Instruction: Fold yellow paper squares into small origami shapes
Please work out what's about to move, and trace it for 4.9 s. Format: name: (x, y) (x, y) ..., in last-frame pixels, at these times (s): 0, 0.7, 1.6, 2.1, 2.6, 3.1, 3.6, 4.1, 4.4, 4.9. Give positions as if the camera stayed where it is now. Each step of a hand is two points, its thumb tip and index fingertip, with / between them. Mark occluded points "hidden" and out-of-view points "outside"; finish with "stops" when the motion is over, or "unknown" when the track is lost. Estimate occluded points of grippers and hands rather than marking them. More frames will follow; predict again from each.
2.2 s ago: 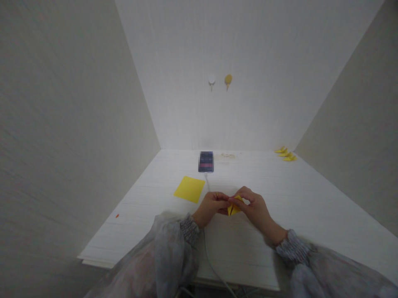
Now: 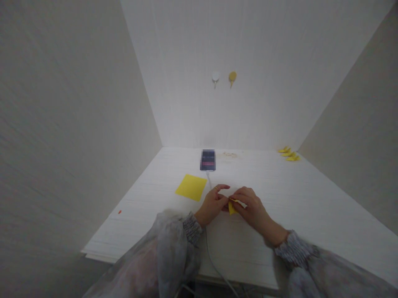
folded yellow origami paper: (233, 207) (228, 199) (229, 201) (230, 203) (230, 200) (229, 200) (230, 202) (231, 205) stops
left hand: (230, 199)/(230, 188) (231, 194)/(229, 195) (233, 197)/(235, 198) (235, 202)/(234, 199) (235, 201)/(236, 195) (236, 204)/(237, 197) (235, 201)/(236, 199) (237, 204)/(235, 202) (237, 204)/(235, 205) (237, 208)/(235, 208)

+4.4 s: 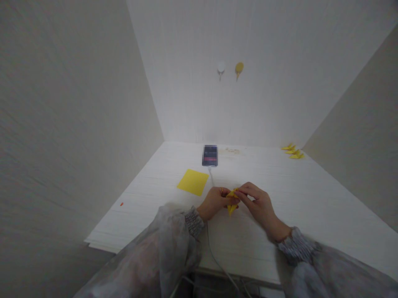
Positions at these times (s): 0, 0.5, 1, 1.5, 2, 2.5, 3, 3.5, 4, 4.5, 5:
folded yellow origami paper: (232, 202) (232, 202) (232, 202) (231, 201) (230, 199) (231, 197) (225, 183) (224, 184) (224, 189) (232, 205) (235, 209)
left hand: (239, 200)/(238, 201) (239, 204)/(237, 203) (238, 206)/(236, 204) (237, 205)/(235, 204) (238, 205)/(235, 201) (237, 202)/(238, 196) (231, 187)/(228, 182) (231, 187)/(226, 184) (230, 188)/(227, 187) (239, 206)/(237, 201) (241, 211)/(242, 208)
right hand: (237, 193)/(234, 194) (236, 193)/(234, 194) (237, 193)/(236, 195) (240, 190)/(236, 192) (235, 194)/(233, 197) (235, 194)/(234, 194) (228, 196)/(229, 200) (228, 197)/(229, 205) (229, 198)/(229, 205) (232, 195)/(230, 195) (238, 201)/(237, 198)

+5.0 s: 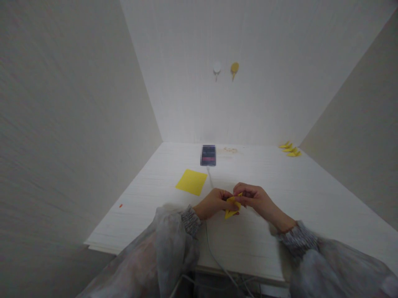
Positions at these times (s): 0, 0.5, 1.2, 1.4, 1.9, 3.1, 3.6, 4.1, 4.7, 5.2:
folded yellow origami paper: (233, 207) (237, 210) (238, 207) (239, 206) (239, 206) (237, 206) (237, 205) (237, 206) (236, 206) (234, 196)
left hand: (239, 209)/(241, 206) (237, 201)/(244, 208) (238, 199)/(246, 205) (238, 197)/(246, 205) (239, 198)/(246, 205) (239, 200)/(244, 205) (238, 200)/(243, 205) (239, 200)/(242, 205) (239, 202)/(242, 205) (234, 192)/(239, 194)
right hand: (236, 199)/(235, 196) (240, 203)/(241, 201) (239, 195)/(240, 196) (239, 193)/(240, 197) (238, 193)/(239, 196) (237, 192)/(237, 198) (239, 190)/(239, 198) (235, 193)/(236, 196) (239, 189)/(236, 195) (239, 187)/(239, 197)

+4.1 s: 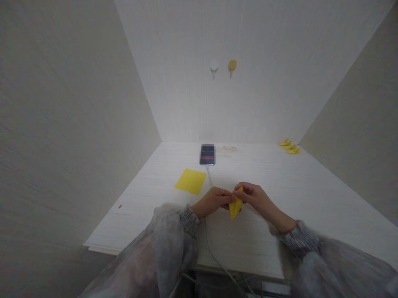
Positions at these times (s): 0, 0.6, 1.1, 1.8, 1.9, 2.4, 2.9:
folded yellow origami paper: (236, 204) (236, 205) (233, 194) (233, 196) (233, 197) (234, 202) (235, 204)
left hand: (238, 199)/(241, 203) (238, 200)/(241, 204) (233, 190)/(238, 192) (236, 193)/(239, 196) (236, 194)/(239, 196) (240, 199)/(241, 201) (238, 202)/(241, 204)

